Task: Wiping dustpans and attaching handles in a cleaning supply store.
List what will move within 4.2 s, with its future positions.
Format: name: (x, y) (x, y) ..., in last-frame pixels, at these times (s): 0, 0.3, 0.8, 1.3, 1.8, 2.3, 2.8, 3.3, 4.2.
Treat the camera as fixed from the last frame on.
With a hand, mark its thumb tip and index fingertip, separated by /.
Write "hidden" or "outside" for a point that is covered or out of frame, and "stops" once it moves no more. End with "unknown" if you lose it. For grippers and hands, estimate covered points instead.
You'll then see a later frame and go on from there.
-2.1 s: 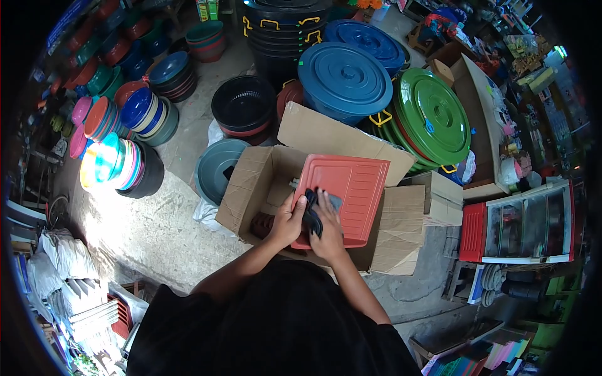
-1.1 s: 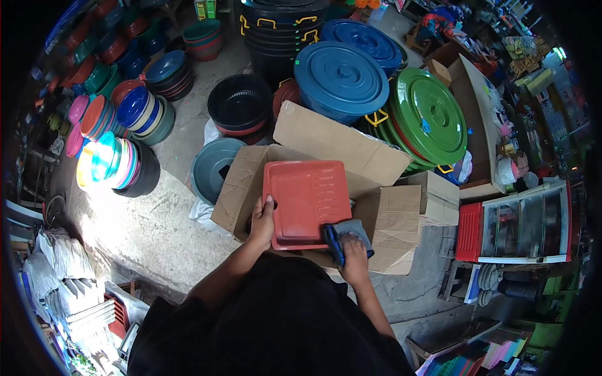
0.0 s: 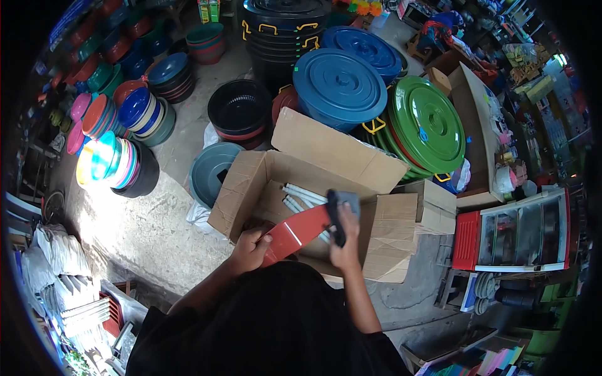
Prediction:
red plastic dustpan: (296, 233) (298, 237) (310, 196) (309, 194) (314, 195) (309, 192) (326, 215) (315, 213) (295, 258)
grey and blue wiping cloth: (341, 211) (334, 214) (305, 229) (307, 239) (362, 225) (369, 214) (377, 191) (353, 239) (314, 278)
left hand: (271, 237)/(267, 242) (284, 236)/(281, 242) (283, 211)/(292, 216) (270, 187)/(285, 191) (259, 186)/(278, 187) (262, 187)/(279, 185) (293, 199)/(305, 206) (270, 192)/(285, 198) (277, 248)/(273, 245)
right hand: (327, 233)/(333, 212) (323, 234)/(332, 210) (294, 262)/(288, 229) (302, 278)/(290, 252) (345, 238)/(357, 217) (346, 234)/(364, 212) (361, 198)/(380, 180) (341, 256)/(351, 233) (316, 286)/(313, 270)

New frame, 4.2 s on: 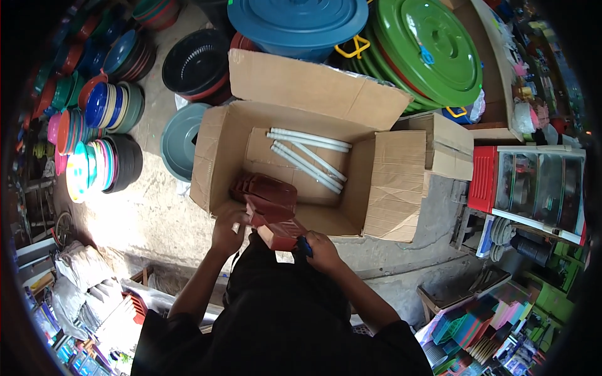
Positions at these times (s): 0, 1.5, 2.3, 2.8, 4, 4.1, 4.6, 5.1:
red plastic dustpan: (277, 229) (266, 195) (266, 195) (275, 181) (266, 177) (263, 172) (249, 159) (181, 145)
grey and blue wiping cloth: (304, 246) (319, 190) (309, 209) (307, 238) (278, 266) (273, 259) (264, 235) (281, 250)
white plastic dustpan handle: (306, 170) (299, 173) (346, 176) (394, 229) (417, 257) (415, 245) (401, 221) (288, 195)
left hand: (253, 222)/(248, 218) (256, 208)/(242, 197) (263, 211)/(244, 198) (265, 209)/(242, 174) (253, 206)/(236, 191) (251, 203)/(233, 186) (239, 188)/(220, 169) (199, 178)/(173, 166)
right hand: (308, 254)/(302, 237) (319, 194)/(324, 185) (310, 193)/(315, 186) (316, 214)/(328, 198) (295, 242)/(323, 221) (289, 232)/(316, 214) (268, 205)/(288, 185) (285, 240)/(312, 200)

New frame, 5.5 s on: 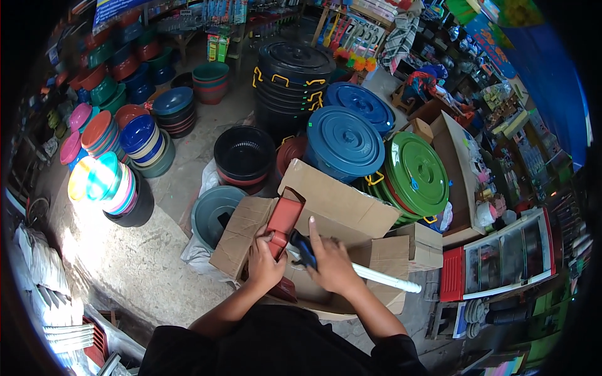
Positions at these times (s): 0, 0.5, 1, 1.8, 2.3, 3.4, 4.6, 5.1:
red plastic dustpan: (283, 222) (293, 220) (298, 223) (258, 222) (262, 251) (188, 349) (78, 301) (65, 292)
grey and blue wiping cloth: (303, 249) (312, 262) (308, 248) (434, 275) (423, 276) (334, 263) (132, 195) (72, 177)
white plastic dustpan handle: (356, 270) (354, 278) (357, 280) (347, 259) (347, 275) (264, 319) (98, 258) (64, 236)
left hand: (283, 253)/(271, 237) (288, 262)/(280, 245) (292, 251)/(285, 234) (250, 234)/(235, 221) (259, 265)/(245, 255) (207, 359)/(195, 361) (87, 305)/(84, 313) (69, 294)/(69, 302)
right hand: (312, 268)/(316, 222) (296, 274)/(297, 248) (312, 259)/(319, 247) (426, 281)/(433, 265) (428, 273)/(429, 269) (335, 259)/(330, 253) (132, 189)/(131, 187) (71, 177)/(74, 171)

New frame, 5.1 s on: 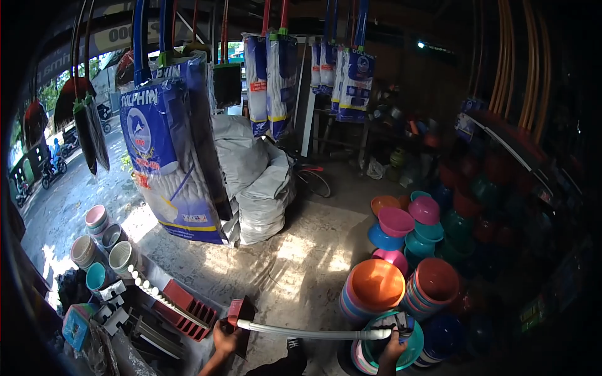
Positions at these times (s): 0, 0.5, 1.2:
red plastic dustpan: (240, 318) (234, 278) (200, 278)
grey and blue wiping cloth: (393, 326) (362, 249) (254, 186)
white plastic dustpan handle: (315, 335) (302, 268) (232, 229)
left hand: (240, 330)/(229, 322) (245, 291)/(223, 284) (218, 279)/(203, 285)
right hand: (394, 329)/(401, 325) (363, 245)/(366, 237) (255, 182)/(254, 183)

